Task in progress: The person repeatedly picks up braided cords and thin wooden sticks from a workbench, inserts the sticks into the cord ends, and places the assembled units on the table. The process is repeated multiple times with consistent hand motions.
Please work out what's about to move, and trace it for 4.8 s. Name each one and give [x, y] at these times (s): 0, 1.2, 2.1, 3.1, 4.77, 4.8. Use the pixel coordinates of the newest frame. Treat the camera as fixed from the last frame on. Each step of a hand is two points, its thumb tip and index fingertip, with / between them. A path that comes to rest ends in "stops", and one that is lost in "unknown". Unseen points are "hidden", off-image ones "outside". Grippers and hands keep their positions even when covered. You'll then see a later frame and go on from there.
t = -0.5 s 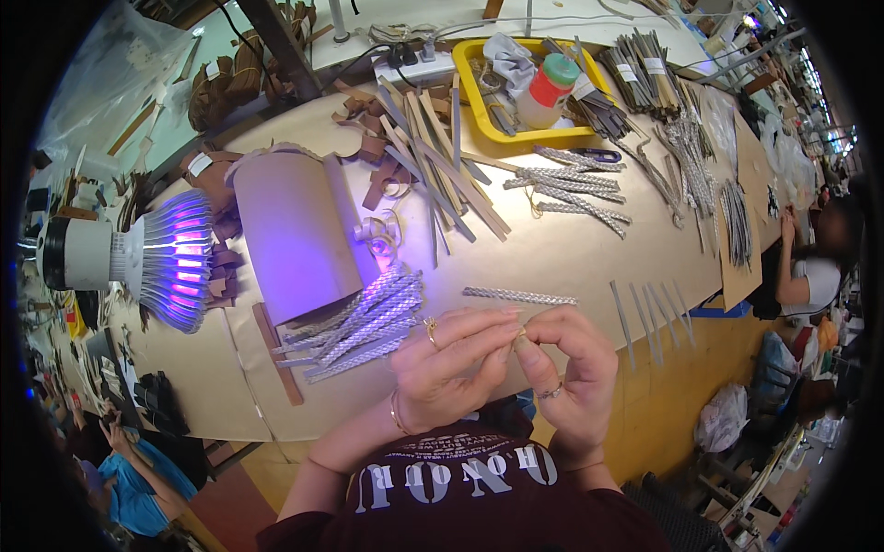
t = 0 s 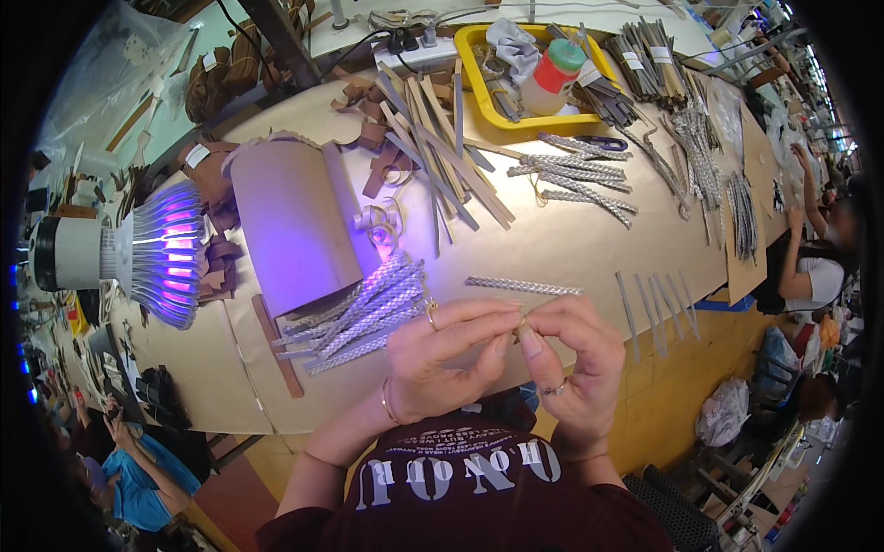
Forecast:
thin flat grey strip: [521, 326] [501, 333] [543, 354] [700, 296] [709, 306] [709, 306]
tan backing paper strip: hidden hidden [488, 311] [344, 208] hidden hidden
left hand: [500, 332]/[513, 314] [489, 325]/[500, 306] [454, 279]/[476, 279] [359, 226]/[350, 222] [464, 238]/[452, 190] [463, 237]/[452, 191]
right hand: [517, 340]/[520, 326] [504, 333]/[510, 326] [572, 393]/[578, 386] [698, 272]/[723, 277] [483, 166]/[493, 167] [483, 166]/[492, 168]

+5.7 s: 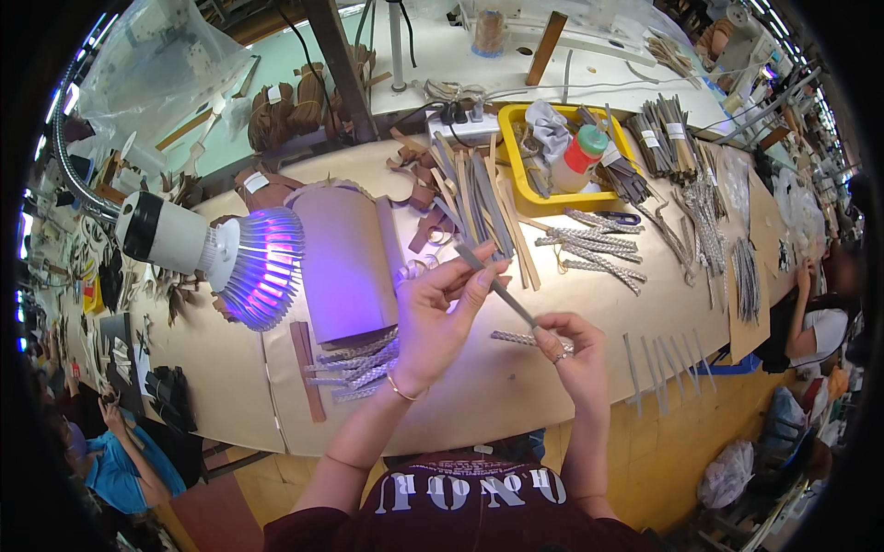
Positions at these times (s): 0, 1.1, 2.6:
thin flat grey strip: [499, 288] [533, 350] [534, 358]
left hand: [485, 275]/[489, 247] [521, 340]/[555, 326] [515, 350]/[529, 345]
right hand: [539, 326]/[539, 322] [547, 368]/[547, 363] [541, 371]/[559, 342]

